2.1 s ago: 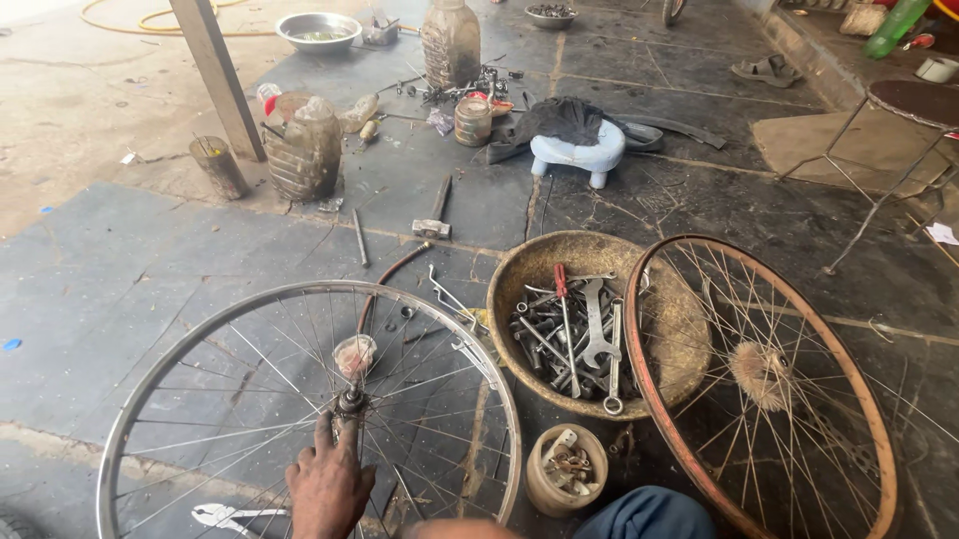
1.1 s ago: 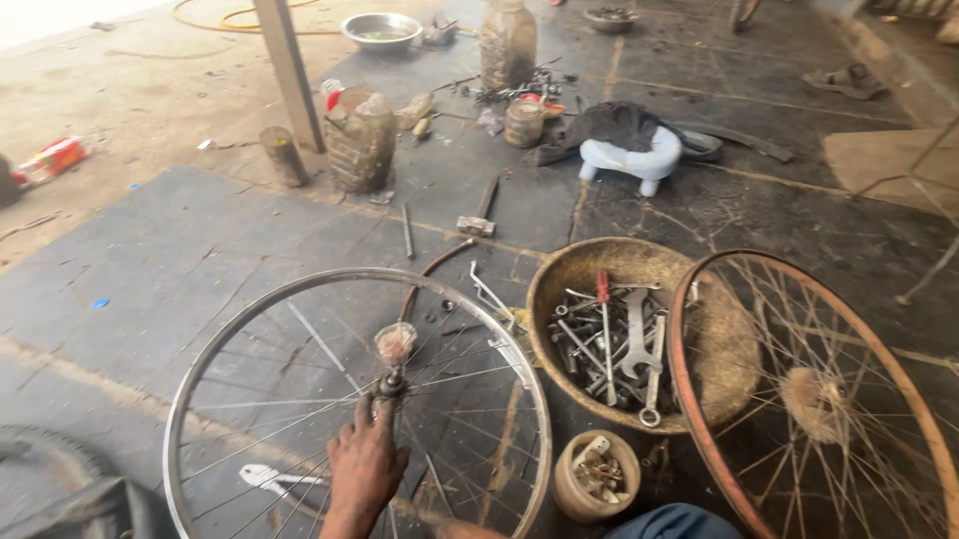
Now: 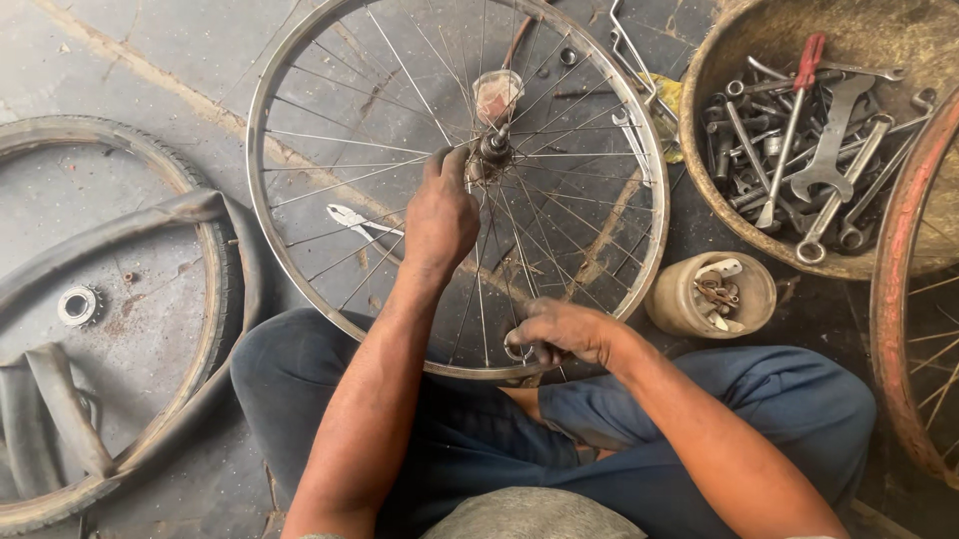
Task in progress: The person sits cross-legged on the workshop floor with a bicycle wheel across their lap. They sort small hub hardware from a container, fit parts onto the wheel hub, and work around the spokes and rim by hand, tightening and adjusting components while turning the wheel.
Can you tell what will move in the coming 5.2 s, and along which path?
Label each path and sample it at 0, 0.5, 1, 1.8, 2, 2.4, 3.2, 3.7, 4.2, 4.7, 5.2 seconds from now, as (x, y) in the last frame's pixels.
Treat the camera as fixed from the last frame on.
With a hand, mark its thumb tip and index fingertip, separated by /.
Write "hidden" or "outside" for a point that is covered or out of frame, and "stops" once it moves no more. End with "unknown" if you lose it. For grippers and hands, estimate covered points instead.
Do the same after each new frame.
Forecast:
ring-shaped metal spoke key: (518, 346) (521, 345) (519, 340) (522, 353) (516, 336) (521, 355) (525, 322) (534, 318) (593, 294) (605, 324) (605, 341)
loose silver spoke: (520, 255) (520, 255) (520, 255) (520, 255) (520, 255) (520, 255) (525, 255) (537, 299) (544, 301) stops
left hand: (458, 195)/(461, 147) (453, 193)/(455, 148) (451, 193)/(451, 147) (449, 191)/(453, 147) (451, 191)/(453, 148) (453, 190)/(455, 150) (474, 203)/(470, 162) (477, 209)/(473, 179) (517, 245)/(495, 232) (514, 219)/(497, 220) (517, 192)/(517, 208)
right hand: (516, 338)/(510, 339) (527, 341)/(514, 319) (512, 351)/(525, 318) (507, 342)/(502, 338) (490, 348)/(513, 337) (512, 344)/(506, 336) (526, 329)/(538, 298) (539, 303)/(534, 292) (606, 276)/(599, 270) (615, 302)/(622, 303) (608, 327)/(597, 320)

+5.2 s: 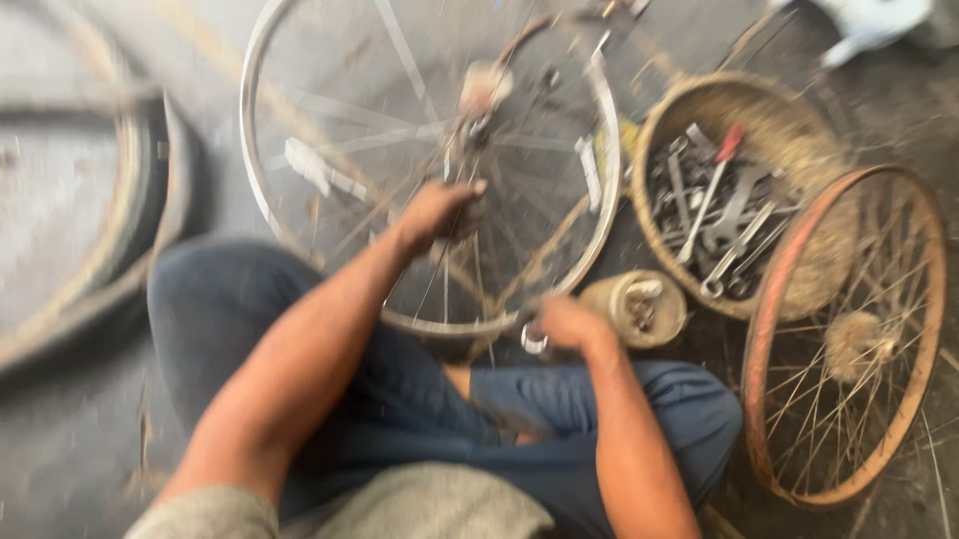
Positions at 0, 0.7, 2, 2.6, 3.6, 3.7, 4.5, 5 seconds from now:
silver spoked bicycle wheel: (432, 138) (438, 148) (435, 140) (434, 139) (444, 119) (445, 123) (421, 138) (426, 136)
ring-shaped metal spoke key: (535, 338) (527, 318) (537, 296) stops
loose silver spoke: (484, 299) (483, 294) (582, 277) (594, 244) (568, 291) (565, 286) (534, 245) (534, 245)
left hand: (481, 185)/(475, 201) (438, 149)/(437, 159) (421, 161)/(389, 142) (398, 176)/(383, 163) (426, 180)/(393, 155) (435, 177)/(400, 151) (471, 187)/(453, 166) (476, 215)/(465, 214)
right hand: (532, 332)/(522, 324) (523, 304)/(525, 299) (582, 240)/(582, 227) (602, 235)/(599, 209) (578, 232)/(567, 249) (578, 233)/(566, 252) (527, 275)/(536, 273) (525, 273)/(531, 271)

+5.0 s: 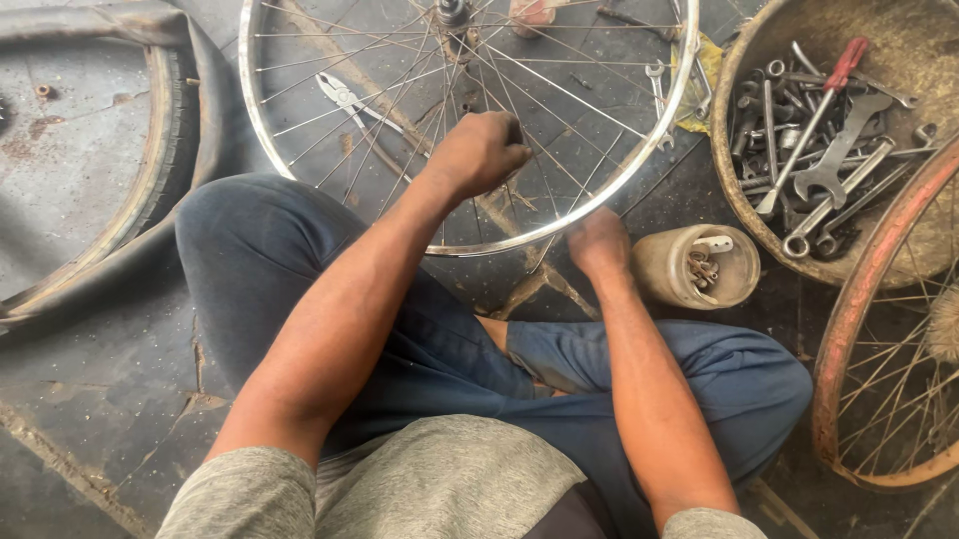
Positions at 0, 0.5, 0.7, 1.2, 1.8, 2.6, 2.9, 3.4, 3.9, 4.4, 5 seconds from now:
silver spoked bicycle wheel: (469, 60) (470, 54) (467, 52) (479, 54) (486, 57) (486, 57) (487, 59) (489, 56) (483, 51) (481, 49) (473, 53)
left hand: (522, 153)/(510, 152) (539, 205)/(549, 180) (543, 203)/(560, 169) (513, 199)/(529, 168) (493, 191)/(501, 172) (504, 192)/(507, 173) (513, 185)/(506, 171) (535, 197)/(515, 183) (545, 197)/(523, 190) (552, 201)/(533, 191) (562, 202)/(546, 187)
right hand: (573, 219)/(581, 216) (584, 205)/(584, 205) (588, 209)/(587, 203) (543, 221)/(539, 213) (523, 212)/(525, 208) (527, 213)/(525, 211) (528, 216)/(528, 219) (538, 208)/(525, 228) (536, 224)/(534, 225) (552, 224)/(550, 226) (565, 218)/(561, 221)

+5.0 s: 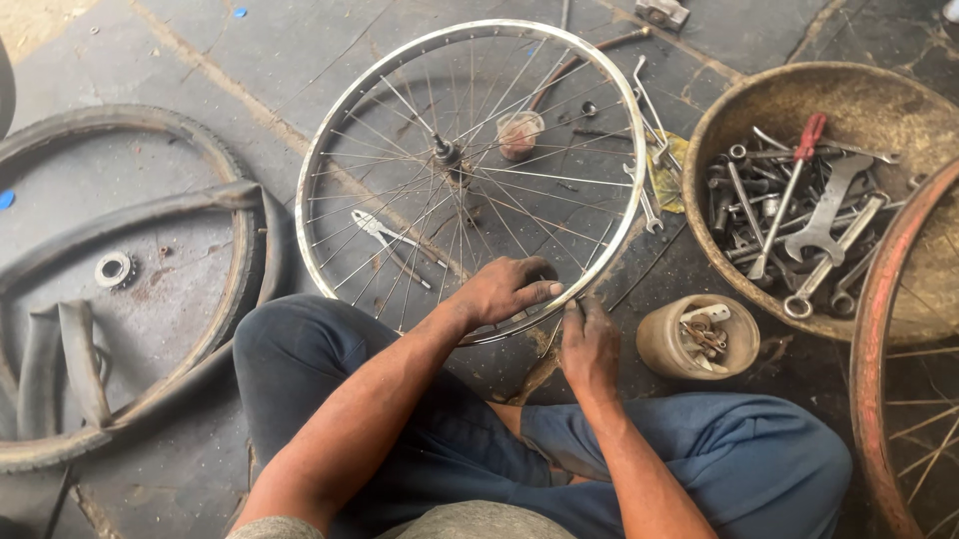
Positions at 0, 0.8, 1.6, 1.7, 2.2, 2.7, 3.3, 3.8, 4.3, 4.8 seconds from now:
silver spoked bicycle wheel: (470, 180) (468, 179) (442, 195) (442, 191) (439, 193) (438, 192) (437, 191) (437, 185) (447, 192) (458, 186)
left hand: (560, 289)/(551, 277) (563, 287)/(553, 261) (545, 287)/(540, 270) (543, 285)/(538, 270) (514, 250)/(496, 219) (505, 247)/(443, 198) (506, 249)/(436, 195) (498, 253)/(441, 186) (510, 253)/(459, 209) (513, 264)/(459, 201)
right hand: (570, 303)/(570, 306) (574, 305)/(577, 305) (556, 314)/(566, 306) (556, 309)/(563, 304) (551, 307)/(562, 309) (548, 306)/(555, 303) (547, 308)/(557, 304) (532, 322)/(538, 316) (589, 318)/(601, 314) (603, 324)/(622, 320)

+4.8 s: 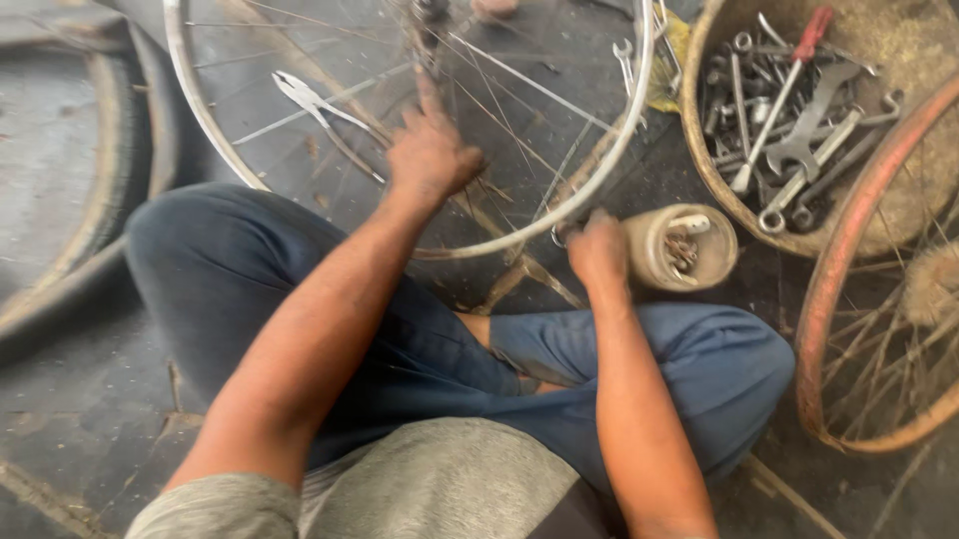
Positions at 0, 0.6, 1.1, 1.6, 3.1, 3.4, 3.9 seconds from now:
silver spoked bicycle wheel: (411, 52) (431, 73) (419, 74) (415, 77) (394, 55) stops
ring-shaped metal spoke key: (563, 234) (572, 217) (502, 230) hidden hidden hidden hidden
left hand: (475, 158)/(411, 73) (449, 152)/(419, 75) (441, 149)/(414, 72) (445, 152)/(415, 76) (436, 157)/(407, 79) stops
right hand: (563, 228)/(580, 225) (557, 218)/(568, 202) (501, 223)/(498, 215) (475, 195)/(472, 192) (455, 211)/(465, 223) (460, 203)/(469, 213) (438, 209)/(444, 217)

